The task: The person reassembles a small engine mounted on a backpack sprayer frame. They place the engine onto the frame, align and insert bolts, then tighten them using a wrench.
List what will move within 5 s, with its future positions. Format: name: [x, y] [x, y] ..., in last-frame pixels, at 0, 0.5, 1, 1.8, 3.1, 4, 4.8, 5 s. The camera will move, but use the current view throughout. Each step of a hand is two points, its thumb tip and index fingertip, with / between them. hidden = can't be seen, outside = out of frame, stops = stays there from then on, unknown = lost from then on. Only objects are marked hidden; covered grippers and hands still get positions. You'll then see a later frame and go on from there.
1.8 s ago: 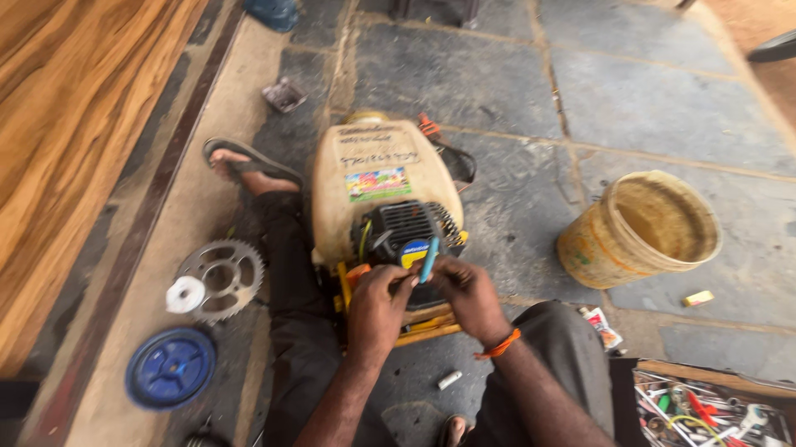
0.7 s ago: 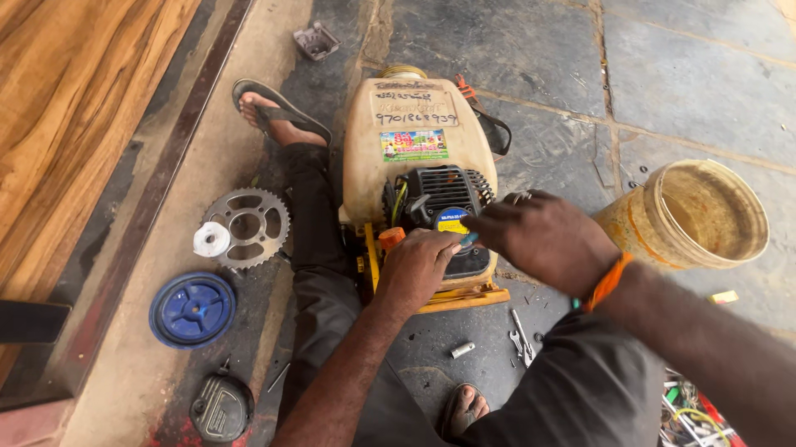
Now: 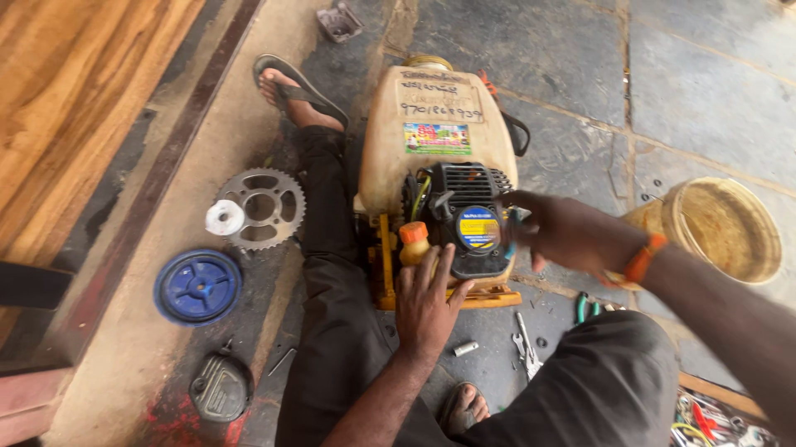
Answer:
blue T-handle wrench: [510, 236] [508, 230] [513, 240] [483, 227] [493, 230] [600, 227] [557, 163] [538, 167]
left hand: [473, 285]/[448, 246] [469, 286]/[448, 249] [468, 285]/[448, 247] [466, 284]/[447, 246] [422, 336]/[406, 308] [221, 262]/[254, 255] [537, 204]/[531, 181] [522, 200]/[513, 198]
right hand: [503, 240]/[493, 188] [494, 219]/[491, 194] [506, 244]/[485, 195] [475, 231]/[480, 199] [487, 230]/[497, 223] [640, 205]/[601, 221] [547, 164]/[560, 166] [532, 167]/[543, 163]

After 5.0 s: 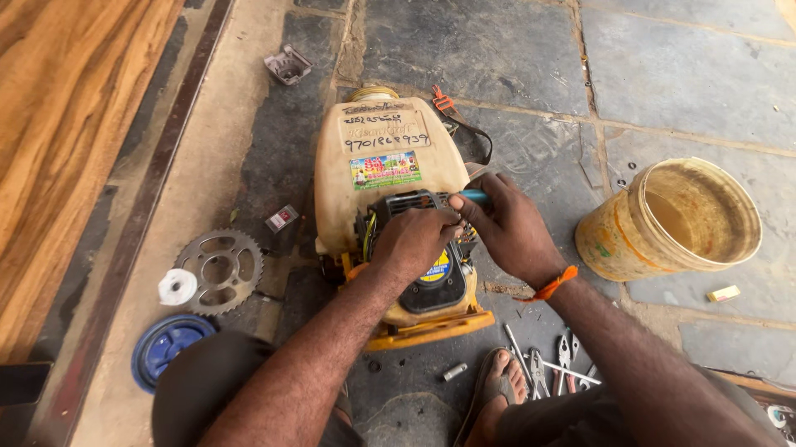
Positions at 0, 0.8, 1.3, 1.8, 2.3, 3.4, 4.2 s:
blue T-handle wrench: [468, 197] [471, 198] [462, 200] [463, 194] [468, 210] [469, 207] [461, 214]
right hand: [452, 204]/[470, 195] [452, 199]/[469, 196] [449, 202]/[464, 198] [455, 195]/[465, 185] [499, 206]/[483, 166] [455, 206]/[461, 187] [467, 229]/[460, 188]

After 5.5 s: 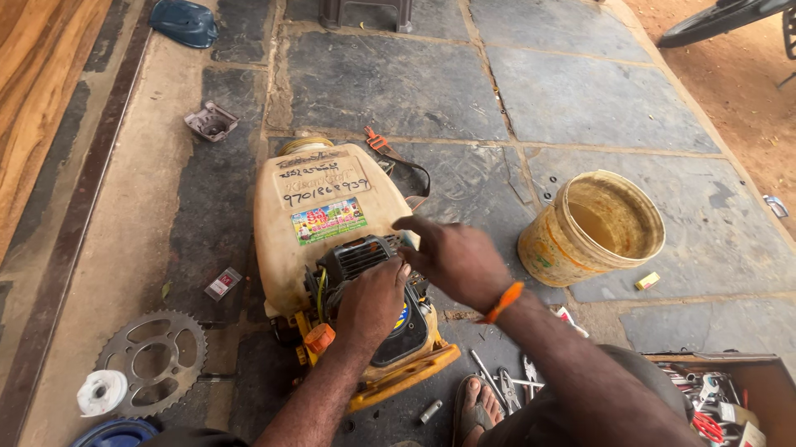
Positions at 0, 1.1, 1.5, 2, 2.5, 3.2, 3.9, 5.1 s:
right hand: [401, 255]/[399, 228] [400, 246]/[400, 231] [396, 249]/[400, 228] [409, 287]/[398, 251] [396, 257]/[404, 219] [411, 282]/[399, 226] [402, 276]/[404, 243] [406, 254]/[407, 225]

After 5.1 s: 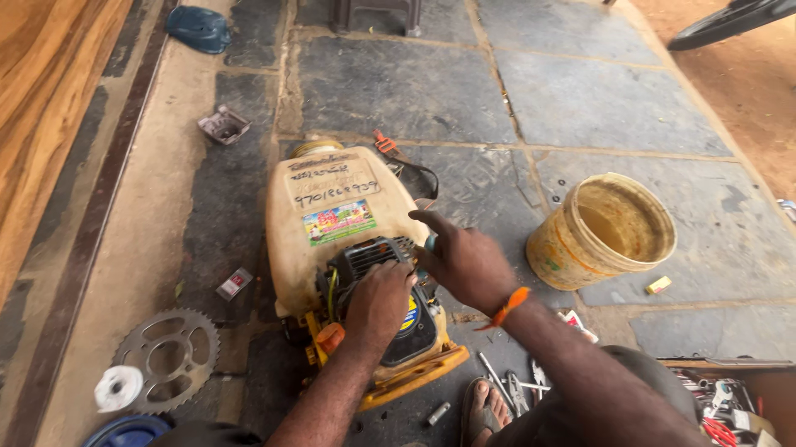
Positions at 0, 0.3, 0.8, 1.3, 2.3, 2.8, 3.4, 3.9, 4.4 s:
blue T-handle wrench: [428, 247] [421, 265] [420, 267] [428, 263] [412, 248] [419, 249] [417, 256] [410, 254] [406, 249]
left hand: [414, 276]/[408, 275] [412, 279]/[406, 278] [411, 281]/[406, 276] [412, 275]/[408, 268] [414, 275]/[407, 267] [416, 277]/[409, 273] [418, 274]/[409, 274] [412, 280]/[398, 268] [413, 290]/[392, 273]
right hand: [417, 255]/[418, 226] [422, 277]/[412, 238] [422, 279]/[411, 246] [435, 269]/[410, 245] [415, 251]/[437, 270] [413, 252]/[431, 259] [411, 263]/[434, 256] [400, 262]/[431, 268] [399, 263]/[386, 253]

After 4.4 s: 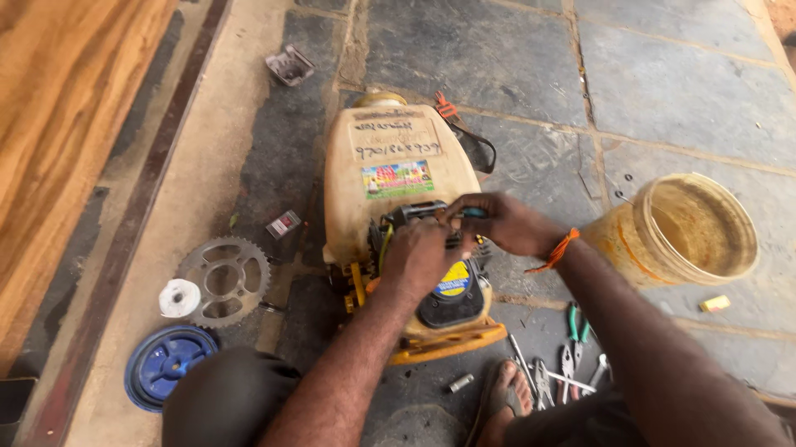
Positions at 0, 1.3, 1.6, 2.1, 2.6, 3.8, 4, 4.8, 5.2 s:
blue T-handle wrench: [469, 214] [453, 217] [451, 214] [410, 218] hidden [427, 216] [434, 225] [422, 220] [420, 219]
left hand: [468, 256]/[447, 236] [433, 245]/[435, 238] [430, 245]/[431, 240] [407, 247]/[410, 236] [445, 233]/[442, 224] [428, 242]/[421, 233] [429, 242]/[423, 238] [403, 240]/[405, 223] [420, 235]/[418, 230]
right hand: [462, 226]/[449, 214] [450, 231]/[449, 208] [446, 227]/[445, 205] [433, 243]/[421, 207] [412, 240]/[420, 199] [426, 231]/[434, 194] [451, 210]/[449, 187] [428, 245]/[435, 207] [455, 250]/[441, 206]

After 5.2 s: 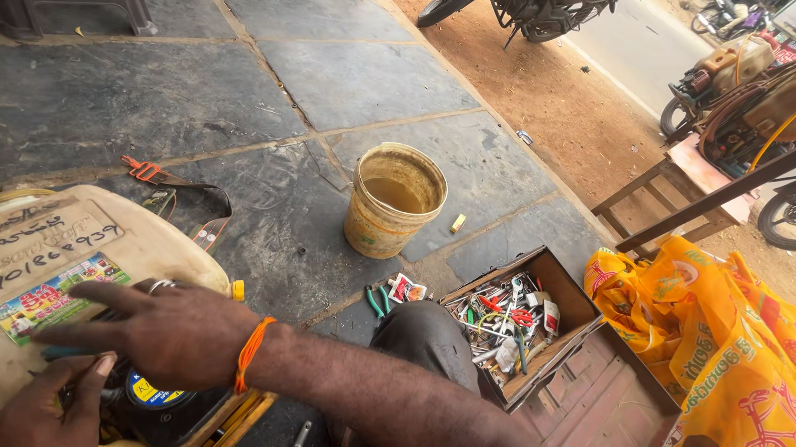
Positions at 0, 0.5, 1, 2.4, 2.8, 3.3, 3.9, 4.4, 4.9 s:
blue T-handle wrench: [65, 353] [77, 393] [76, 345] [79, 352] [61, 338] [61, 341] [78, 337] stops
left hand: [108, 357]/[104, 352] [116, 361]/[108, 345] [106, 391]/[115, 351] [91, 368]/[85, 362] [103, 365]/[98, 369] [88, 366]/[87, 365] [106, 366]/[102, 364] [105, 367]/[101, 376] [100, 368]/[98, 373]
right hand: [123, 365]/[40, 338] [72, 360]/[95, 346] [107, 344]/[58, 329] [61, 339]/[98, 333] [61, 358]/[88, 344] [53, 369]/[81, 344] [45, 362]/[86, 341] [45, 368]/[86, 355] [53, 364]/[94, 351]

